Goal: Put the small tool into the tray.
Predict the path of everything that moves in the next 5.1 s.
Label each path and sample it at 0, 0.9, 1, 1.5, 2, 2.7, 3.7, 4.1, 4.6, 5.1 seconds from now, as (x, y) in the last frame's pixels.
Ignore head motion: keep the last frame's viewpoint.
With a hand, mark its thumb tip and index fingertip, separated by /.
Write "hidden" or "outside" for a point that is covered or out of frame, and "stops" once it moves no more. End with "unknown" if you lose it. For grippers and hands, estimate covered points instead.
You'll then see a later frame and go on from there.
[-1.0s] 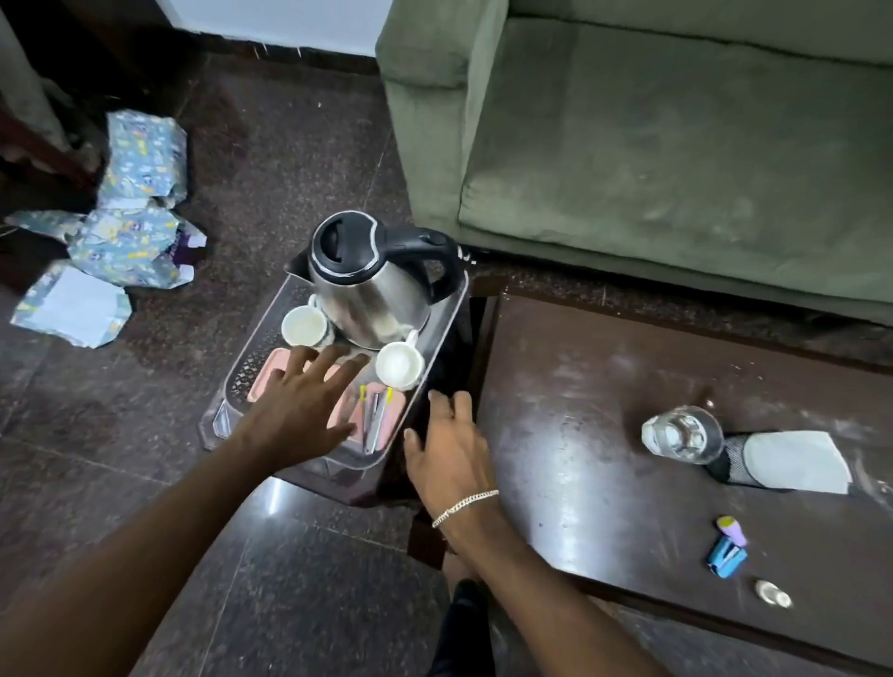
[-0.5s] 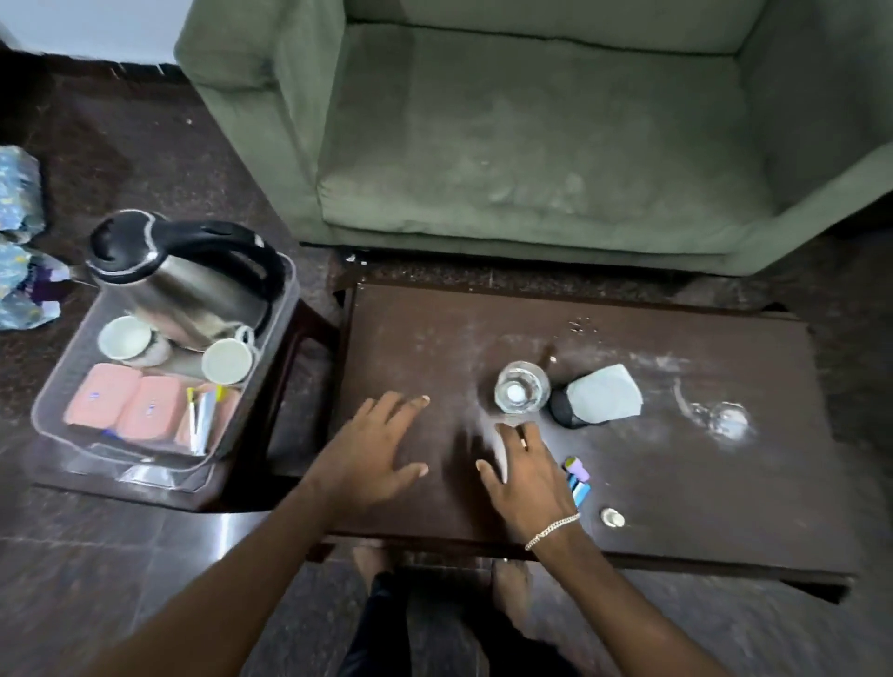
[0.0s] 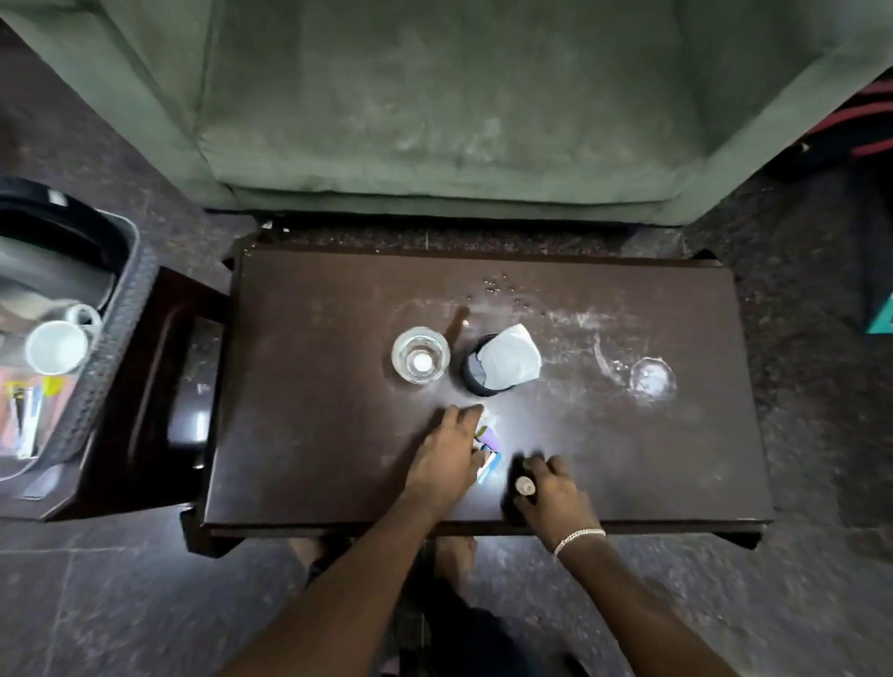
small purple-capped bottle: (487, 440) (370, 422) (313, 415) outside outside stops
small white-capped bottle: (525, 486) (423, 440) (371, 431) (35, 395) outside stops
small blue stapler: (488, 466) (488, 466) (488, 466) (488, 466) (488, 466) (488, 466) (493, 459) (475, 456) (355, 411) (31, 377)
left hand: (482, 453)/(479, 409) (368, 426)/(373, 421) (311, 420)/(314, 412) outside outside (40, 398)/(20, 355) (440, 475)/(446, 442) (452, 468)/(455, 429) (331, 427)/(338, 399) outside
right hand: (519, 501)/(527, 463) (412, 454)/(416, 431) (362, 443)/(364, 422) (28, 408)/(23, 395) outside (60, 390)/(70, 346) (474, 471)/(502, 451) (470, 475)/(480, 440) (354, 428)/(349, 403) (45, 383)/(5, 358)

